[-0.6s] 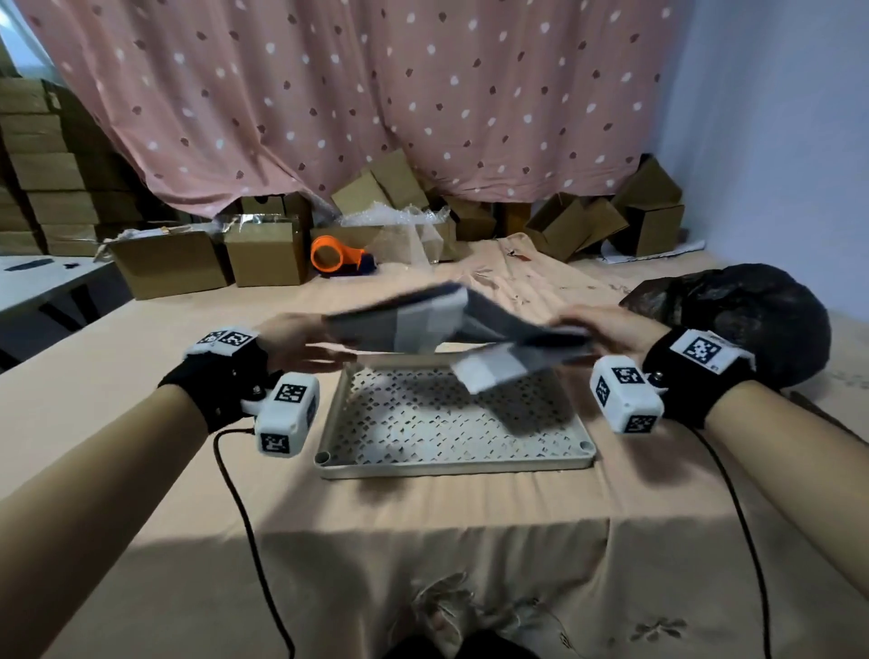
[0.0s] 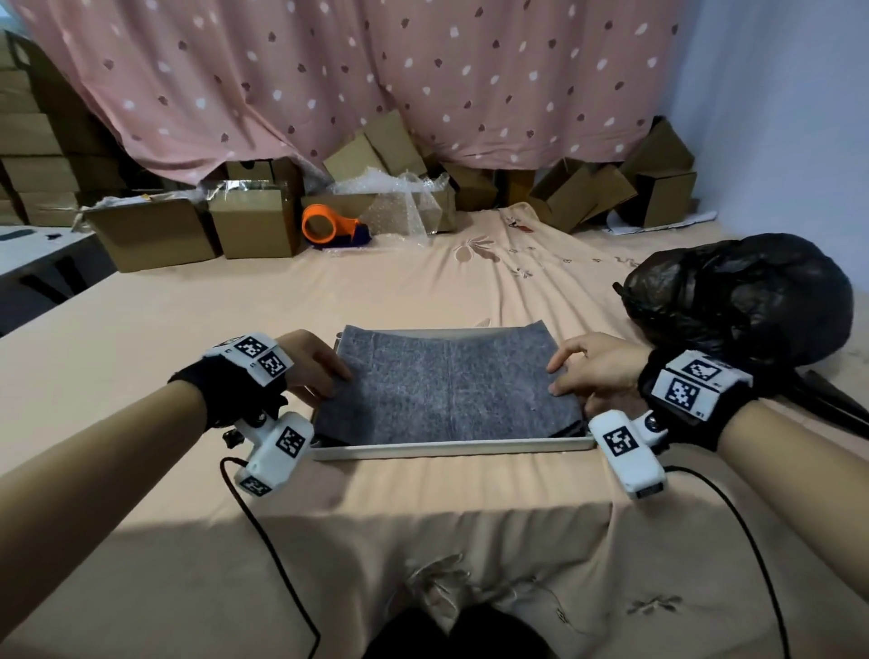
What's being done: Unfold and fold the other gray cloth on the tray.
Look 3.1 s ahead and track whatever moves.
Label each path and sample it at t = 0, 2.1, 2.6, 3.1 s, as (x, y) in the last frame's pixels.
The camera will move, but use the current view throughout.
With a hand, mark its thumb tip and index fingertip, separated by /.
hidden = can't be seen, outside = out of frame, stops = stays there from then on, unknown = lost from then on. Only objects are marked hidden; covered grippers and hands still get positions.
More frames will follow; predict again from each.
left hand: (324, 393)/(350, 380) (364, 402)/(372, 413) (389, 391)/(388, 401) (401, 382)/(402, 390)
right hand: (555, 393)/(555, 375) (514, 390)/(510, 416) (507, 364)/(512, 379) (484, 355)/(482, 365)

